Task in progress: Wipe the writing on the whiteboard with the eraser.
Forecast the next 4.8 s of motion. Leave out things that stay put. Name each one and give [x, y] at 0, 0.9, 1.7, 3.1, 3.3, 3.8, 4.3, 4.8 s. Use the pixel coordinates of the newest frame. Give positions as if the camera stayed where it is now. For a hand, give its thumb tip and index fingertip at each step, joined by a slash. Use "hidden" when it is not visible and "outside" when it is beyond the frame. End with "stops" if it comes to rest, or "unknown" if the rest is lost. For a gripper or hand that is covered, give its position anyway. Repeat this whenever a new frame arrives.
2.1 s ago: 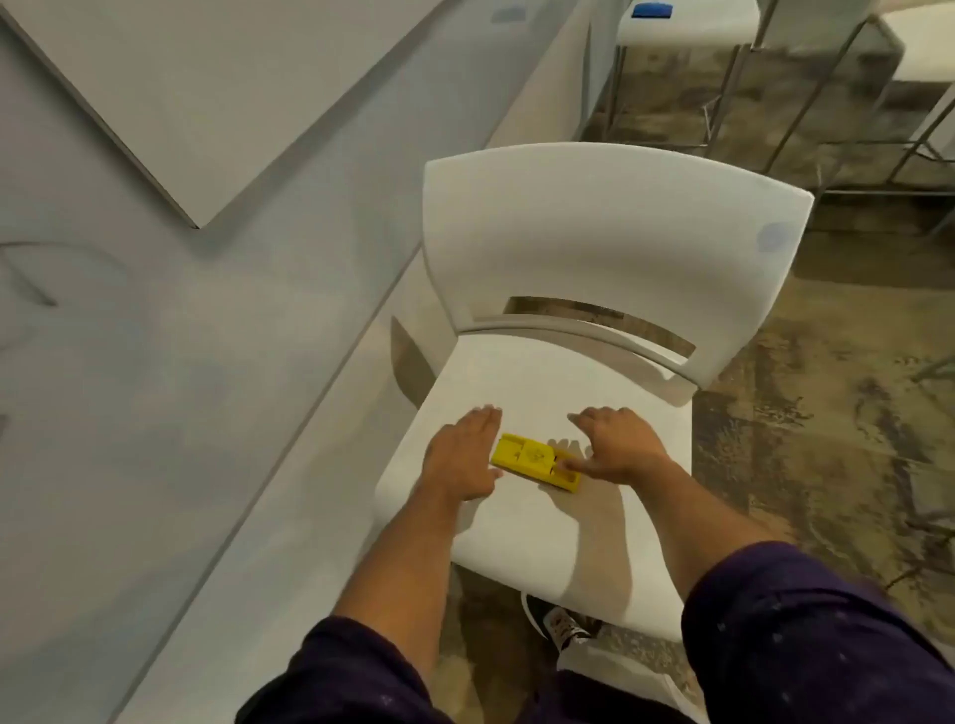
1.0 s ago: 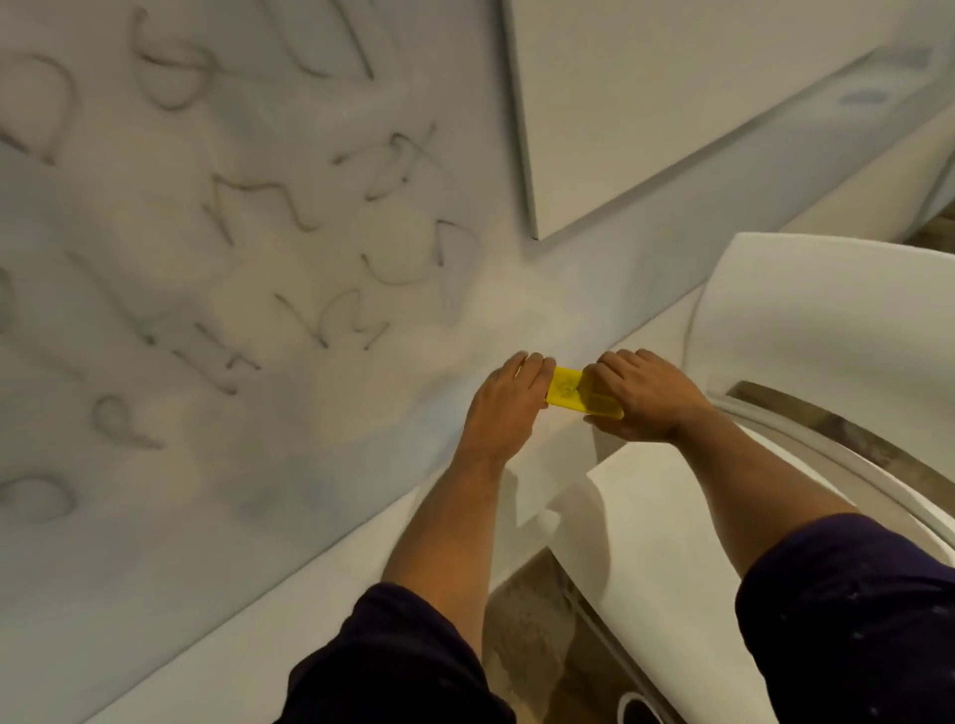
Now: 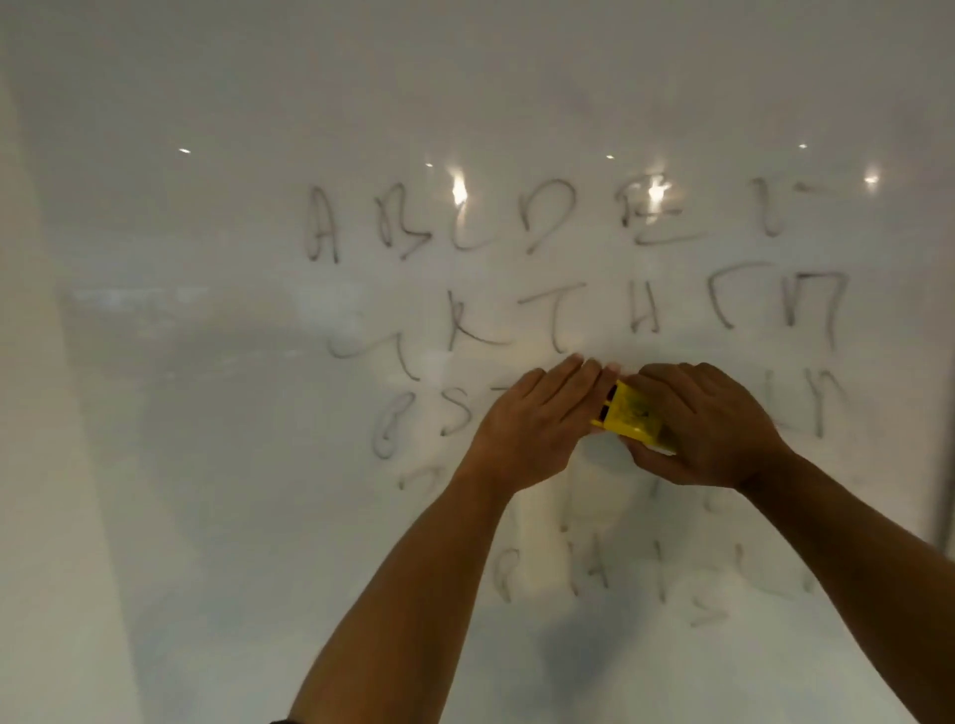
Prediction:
yellow whiteboard eraser: [633, 417] [361, 225] [345, 210] [440, 182] [443, 248] [567, 181] [551, 241] [641, 178]
left hand: [587, 408]/[595, 362] [255, 266]/[225, 211] [274, 274]/[252, 217] [345, 238]/[335, 180] [372, 227]/[367, 168] [451, 215]/[457, 155] [471, 215]/[480, 153] [474, 216]/[481, 154]
right hand: [624, 427]/[633, 369] [375, 251]/[358, 188] [345, 224]/[318, 209] [460, 198]/[423, 176] [456, 250]/[418, 232] [554, 224]/[539, 179] [573, 262]/[538, 231] [621, 232]/[605, 185]

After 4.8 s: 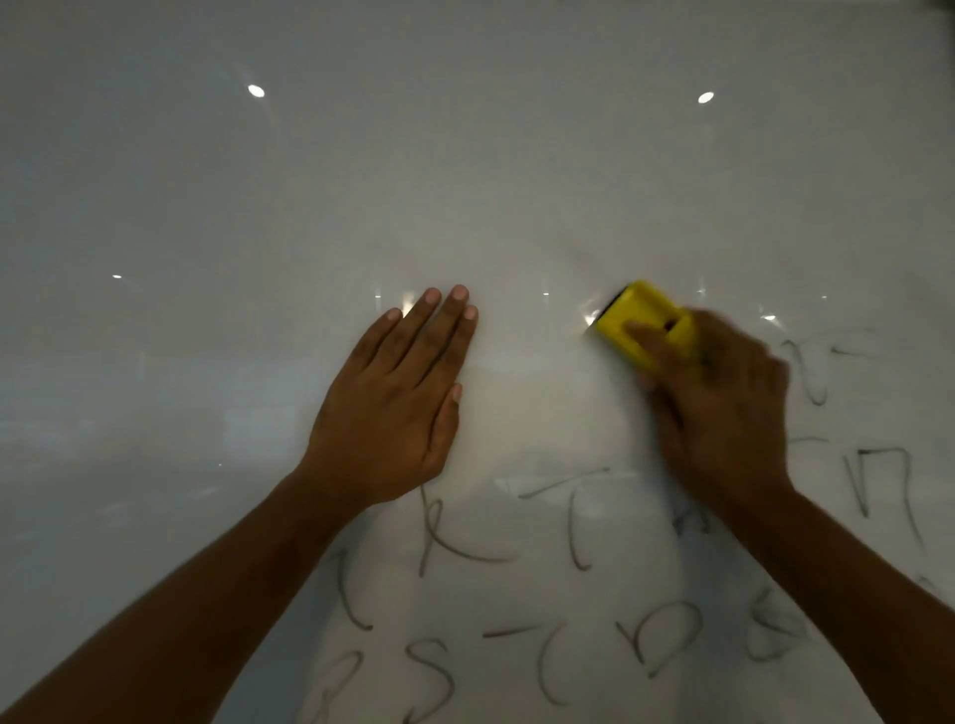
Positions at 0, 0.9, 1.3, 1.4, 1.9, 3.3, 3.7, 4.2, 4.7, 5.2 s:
yellow whiteboard eraser: [666, 339] [747, 351] [791, 392] [895, 333] [866, 410] [763, 473] [718, 464] [550, 522] [664, 483] [413, 583]
left hand: [448, 378]/[457, 304] [558, 383]/[579, 312] [653, 395]/[682, 329] [674, 388]/[698, 322] [710, 377]/[735, 313] [695, 380]/[724, 330] [613, 379]/[646, 324] [505, 389]/[537, 331] [432, 392]/[460, 327] [360, 380]/[383, 315]
right hand: [636, 398]/[614, 344] [736, 383]/[729, 334] [796, 415]/[764, 385] [855, 368]/[852, 319] [865, 435]/[844, 389] [740, 508]/[746, 454] [695, 496]/[699, 444] [558, 563]/[538, 501] [619, 510]/[644, 449] [461, 574]/[428, 523]

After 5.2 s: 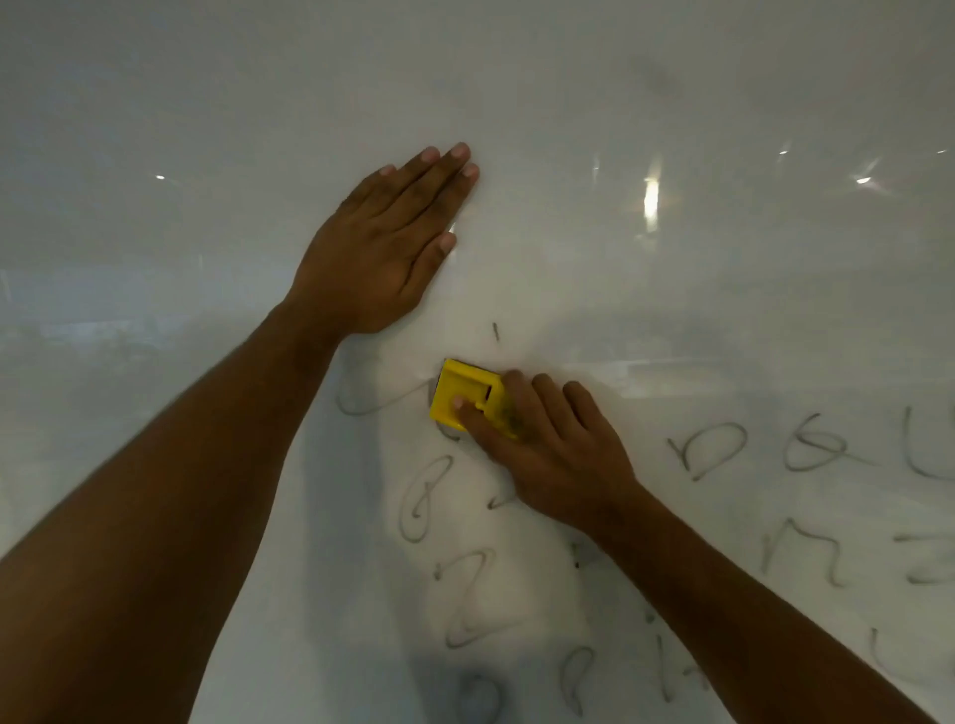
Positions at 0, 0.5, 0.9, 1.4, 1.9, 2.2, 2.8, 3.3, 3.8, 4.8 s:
yellow whiteboard eraser: [492, 405] [517, 313] [387, 452] [425, 361] [432, 467] [428, 565] [509, 490] [713, 429] [716, 476] outside
left hand: [437, 227]/[453, 160] [390, 235]/[403, 167] [365, 234]/[373, 171] [346, 237]/[347, 174] [312, 311]/[276, 244] [355, 356]/[338, 275] [424, 399]/[402, 328] [537, 399]/[552, 326] [612, 398]/[638, 325] [835, 401]/[882, 336]
right hand: [532, 399]/[503, 357] [509, 349]/[494, 298] [401, 459]/[349, 438] [437, 402]/[393, 364] [455, 478]/[404, 453] [449, 555]/[410, 533] [540, 510]/[498, 475] [687, 461]/[695, 410] [762, 476]/[742, 426] [953, 457]/outside

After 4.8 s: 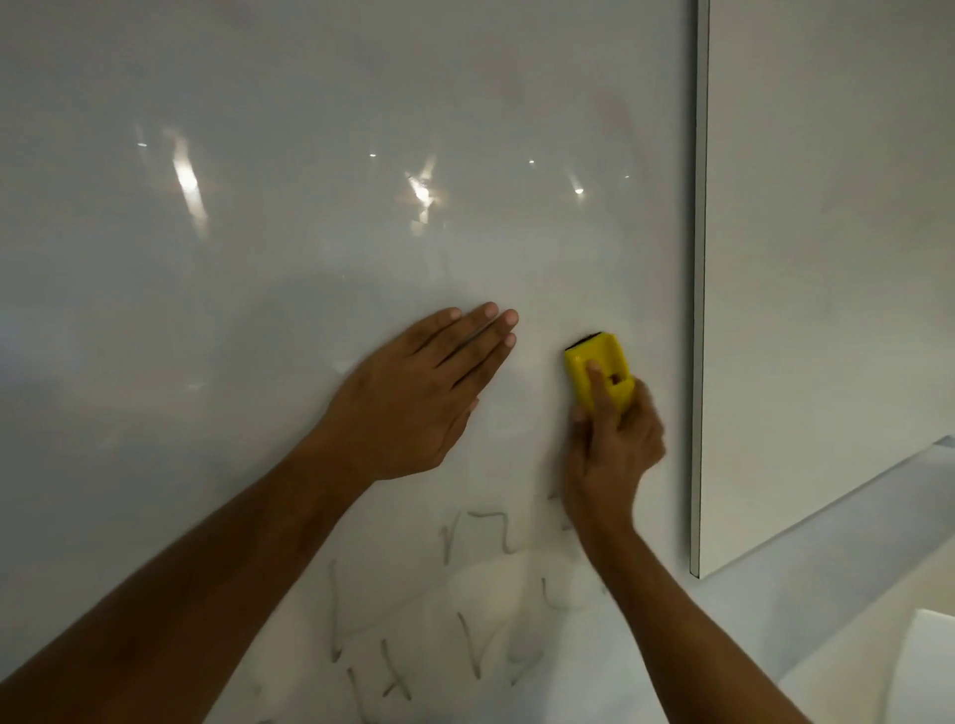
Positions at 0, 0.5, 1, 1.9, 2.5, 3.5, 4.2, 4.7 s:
yellow whiteboard eraser: [604, 384] [633, 422] [586, 516] [493, 543] [475, 542] [244, 662] outside outside
left hand: [478, 385]/[508, 320] [541, 376]/[567, 315] [548, 384]/[573, 330] [502, 428]/[536, 387] [413, 404]/[453, 354] [103, 471]/[151, 394] outside/[37, 423] outside
right hand: [576, 419]/[587, 375] [611, 450]/[617, 405] [595, 546]/[588, 497] [487, 585]/[480, 526] [459, 597]/[452, 525] [285, 684]/[220, 640] outside/[157, 689] outside

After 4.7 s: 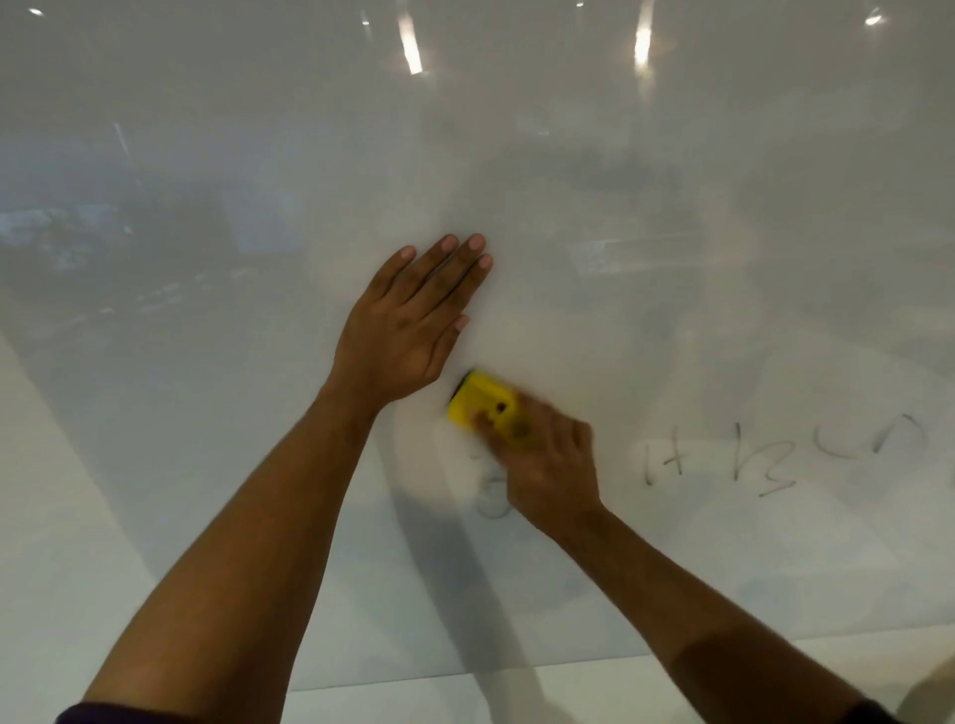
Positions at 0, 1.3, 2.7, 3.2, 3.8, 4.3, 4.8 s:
yellow whiteboard eraser: [497, 412] [524, 537] [784, 455] [862, 466] [922, 440] [925, 467] [904, 392]
left hand: [453, 304]/[470, 246] [489, 402]/[519, 351] [720, 373]/[771, 336] [783, 370]/[839, 337] [838, 374]/[902, 338] [823, 383]/[878, 359] [778, 332]/[821, 282]
right hand: [510, 441]/[473, 408] [535, 548]/[502, 541] [746, 490]/[751, 448] [822, 487]/[856, 447] [888, 463]/[928, 425] [873, 474]/[907, 443] [868, 419]/[896, 383]

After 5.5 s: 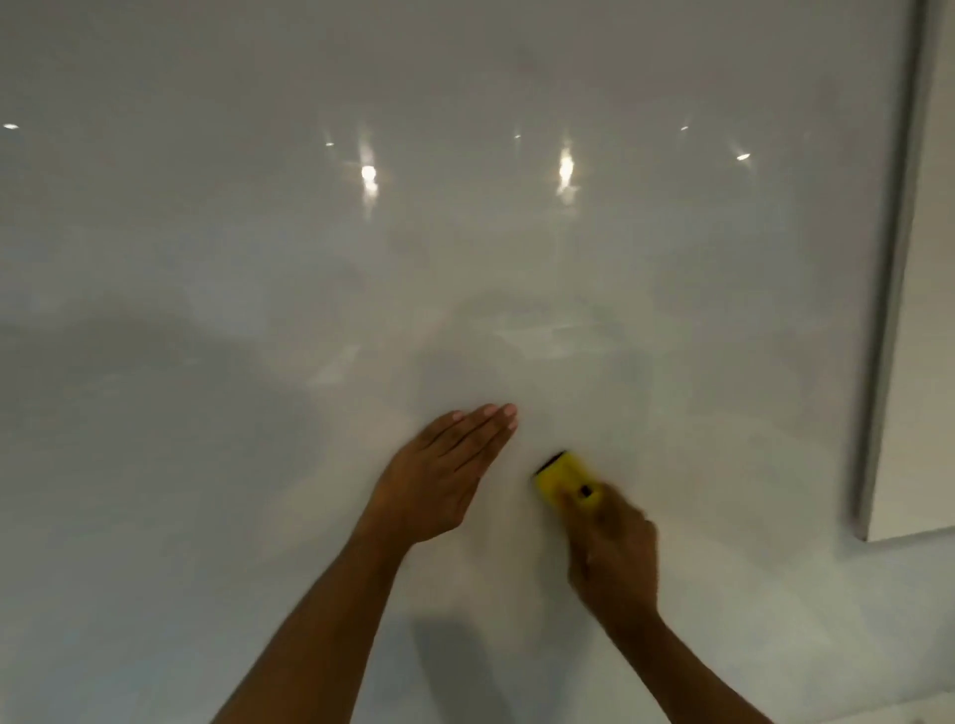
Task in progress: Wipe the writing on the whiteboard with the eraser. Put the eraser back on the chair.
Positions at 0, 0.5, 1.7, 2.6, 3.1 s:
yellow whiteboard eraser: [577, 494] [419, 578] [619, 633] outside outside
left hand: [466, 467]/[498, 418] [358, 497]/[361, 447] [567, 627]/[564, 575] outside outside
right hand: [584, 529]/[578, 473] [446, 620]/[407, 580] [655, 673]/[645, 605] outside outside

